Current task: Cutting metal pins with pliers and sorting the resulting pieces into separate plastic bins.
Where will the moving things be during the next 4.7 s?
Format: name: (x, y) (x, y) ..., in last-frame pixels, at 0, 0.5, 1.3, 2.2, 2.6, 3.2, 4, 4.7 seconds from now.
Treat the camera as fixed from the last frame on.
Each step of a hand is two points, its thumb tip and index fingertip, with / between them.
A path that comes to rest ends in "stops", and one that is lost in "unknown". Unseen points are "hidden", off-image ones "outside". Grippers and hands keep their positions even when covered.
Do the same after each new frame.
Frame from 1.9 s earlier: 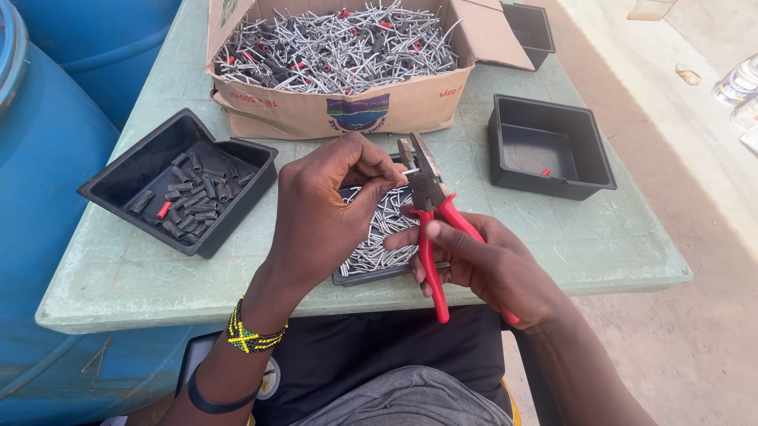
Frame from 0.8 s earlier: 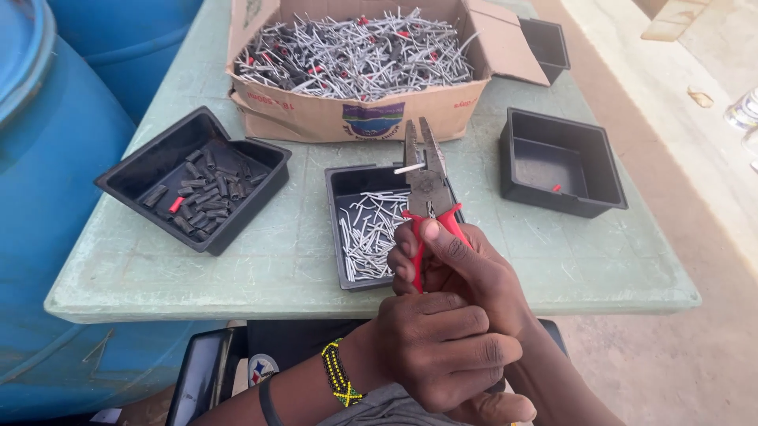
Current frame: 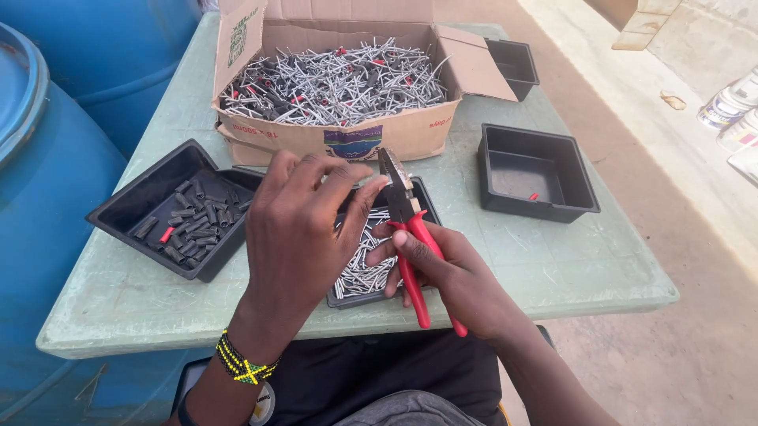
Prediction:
red-handled pliers: (410, 222) (411, 227) (422, 233) (442, 222) (442, 225) (438, 223) (435, 245) (442, 245)
metal pin: (388, 181) (392, 177) (371, 159) (380, 166) (381, 170) (381, 183) (375, 170) (362, 174)
left hand: (380, 176)/(368, 171) (369, 179)/(377, 183) (362, 170)/(363, 181) (360, 170)/(353, 196) (357, 168)/(347, 209) (362, 169)/(352, 228) (360, 168)/(349, 221) (354, 163)/(352, 213)
right hand: (395, 232)/(369, 237) (409, 237)/(371, 221) (417, 243)/(381, 236) (433, 242)/(448, 268) (430, 243)/(448, 265) (428, 239)/(450, 264) (439, 252)/(402, 253) (462, 247)/(410, 274)

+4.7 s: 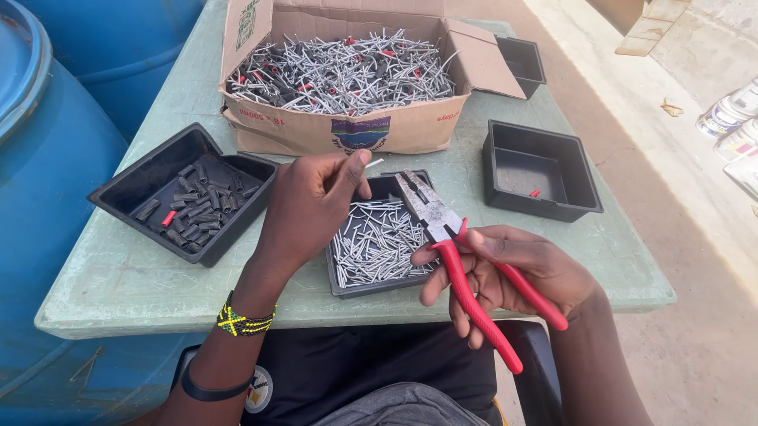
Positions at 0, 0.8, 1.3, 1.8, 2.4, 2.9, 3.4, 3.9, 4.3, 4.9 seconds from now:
red-handled pliers: (450, 237) (458, 199) (458, 204) (449, 203) (426, 226) (426, 235) (426, 236) (445, 217) (429, 216) (417, 219)
metal pin: hidden hidden hidden (375, 89) (403, 176) (406, 192) (407, 194) (432, 164) (420, 163) (408, 168)
left hand: (365, 152)/(361, 203) (334, 71)/(343, 70) (353, 75)/(358, 80) (368, 97)/(361, 79) (389, 181)/(379, 182) (382, 187)/(391, 195) (396, 186)/(392, 191) (517, 377)/(510, 371) (508, 349)/(473, 381) (509, 356)/(472, 382)
right hand: (470, 239)/(417, 265) (473, 205)/(422, 204) (474, 209)/(420, 201) (463, 205)/(417, 181) (435, 240)/(403, 236) (437, 247)/(398, 235) (417, 247)/(388, 264) (430, 227)/(424, 250) (414, 223)/(418, 255) (411, 218)/(414, 257)

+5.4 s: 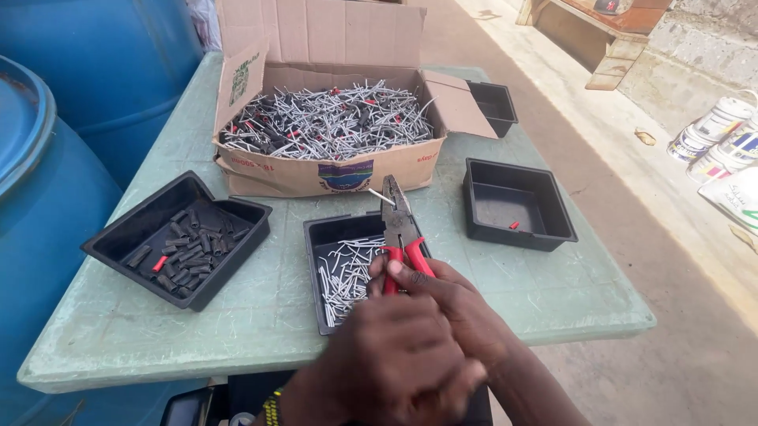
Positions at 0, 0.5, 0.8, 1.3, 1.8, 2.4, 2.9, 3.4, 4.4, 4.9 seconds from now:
red-handled pliers: (404, 246) (393, 259) (392, 262) (398, 261) (426, 266) (421, 265) (420, 248) (431, 260) (422, 264) (420, 268)
metal pin: (381, 196) (373, 223) (376, 220) (371, 209) (357, 195) (376, 230) (382, 211) (383, 219) (374, 203) (366, 221)
left hand: (483, 359)/(431, 376) (363, 229)/(365, 199) (347, 237)/(369, 201) (350, 216)/(357, 206) (336, 204)/(333, 197) (360, 228)/(367, 237) (371, 216)/(375, 221) (347, 238)/(370, 226) (355, 205)/(351, 206) (359, 222)/(355, 224)
right hand: (391, 267)/(378, 271) (379, 285)/(347, 270) (383, 294)/(350, 279) (392, 290)/(362, 273) (424, 285)/(399, 281) (415, 280)/(386, 264) (413, 265)/(383, 244) (424, 277)/(399, 270) (415, 279)/(399, 271) (413, 281)/(397, 276)

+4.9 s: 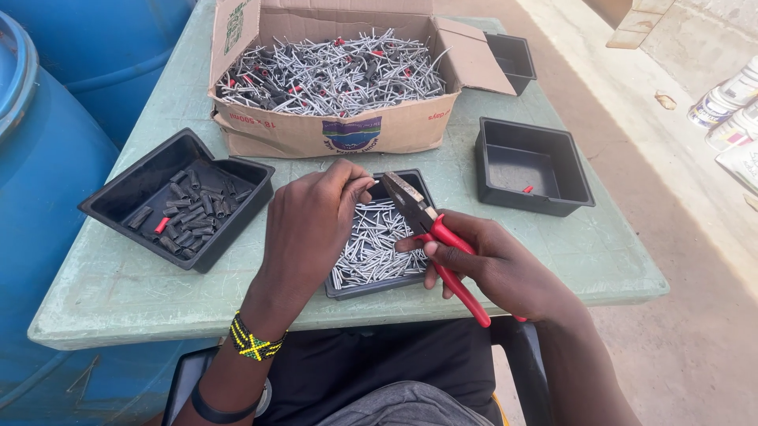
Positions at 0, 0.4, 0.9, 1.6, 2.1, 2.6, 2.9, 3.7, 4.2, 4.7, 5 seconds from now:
red-handled pliers: (431, 231) (455, 197) (454, 197) (441, 203) (423, 212) (429, 219) (424, 219) (427, 223) (433, 223) (442, 219) (425, 220)
metal pin: hidden hidden hidden (365, 17) (395, 158) (410, 183) (408, 181) (409, 182) (414, 188) (422, 172) (411, 168)
left hand: (366, 182)/(362, 184) (343, 160)/(346, 166) (404, 73)/(390, 73) (357, 0)/outside (375, 157)/(389, 142) (392, 179)/(400, 177) (393, 178)/(400, 179) (390, 183)/(395, 177) (405, 189)/(407, 186) (455, 281)/(472, 268) (529, 402)/(510, 352)
right hand: (424, 244)/(407, 239) (463, 216)/(437, 212) (467, 207)/(430, 204) (453, 210)/(419, 208) (430, 241)/(394, 197) (417, 224)/(386, 239) (416, 232)/(387, 232) (423, 231)/(389, 222) (426, 221)/(388, 228) (435, 211)/(402, 221) (422, 216)/(372, 227)

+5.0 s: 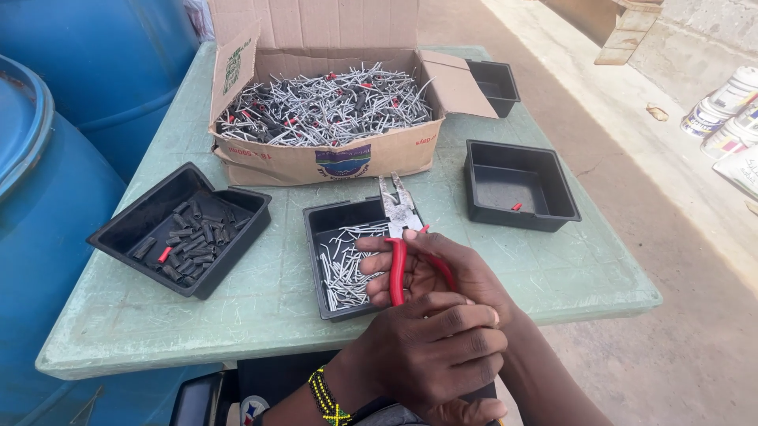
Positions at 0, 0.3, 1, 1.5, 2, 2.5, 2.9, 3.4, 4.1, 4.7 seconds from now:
red-handled pliers: (409, 238) (409, 240) (402, 234) (390, 234) (387, 232) (388, 238) (402, 238) (404, 232) (428, 254) (438, 248)
metal pin: (396, 189) (393, 197) (392, 189) (378, 195) (375, 195) (372, 199) (376, 198) (378, 185) (364, 200) (360, 195)
left hand: (506, 408)/(493, 361) (528, 410)/(484, 367) (534, 395)/(464, 368) (521, 364)/(463, 356) (350, 203)/(373, 168) (342, 205)/(364, 177) (336, 212)/(367, 180) (361, 199)/(362, 184) (322, 207)/(351, 190) (337, 205)/(357, 219)
right hand: (408, 234)/(362, 246) (402, 247)/(395, 275) (389, 224)/(399, 262) (377, 229)/(388, 257) (383, 283)/(353, 251) (398, 295)/(353, 249) (396, 271)/(374, 248) (400, 260)/(374, 214) (433, 275)/(390, 268) (455, 272)/(394, 256)

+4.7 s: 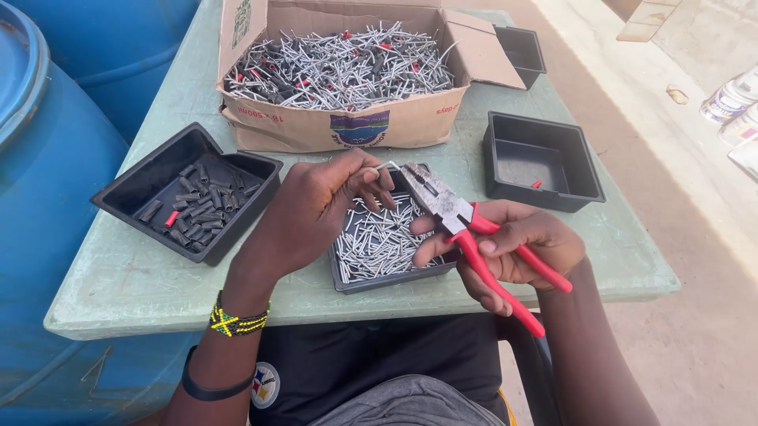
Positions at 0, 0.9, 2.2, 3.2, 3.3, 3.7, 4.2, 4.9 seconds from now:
red-handled pliers: (465, 226) (440, 202) (478, 144) (494, 151) (506, 158) (485, 176) (452, 242) (430, 235)
metal pin: (386, 166) (392, 149) (374, 169) hidden hidden hidden hidden hidden
left hand: (361, 176)/(381, 192) (368, 152)/(397, 164) (367, 170)/(371, 188) (450, 237)/(436, 263) (430, 204)/(422, 244) (372, 41)/(366, 94) (367, 44)/(372, 48) (367, 76)/(358, 75)
right hand: (483, 253)/(417, 233) (447, 210)/(415, 192) (438, 165)/(442, 141) (457, 186)/(428, 138) (438, 216)/(395, 184) (501, 250)/(432, 187) (486, 308)/(402, 254) (445, 297)/(385, 230)

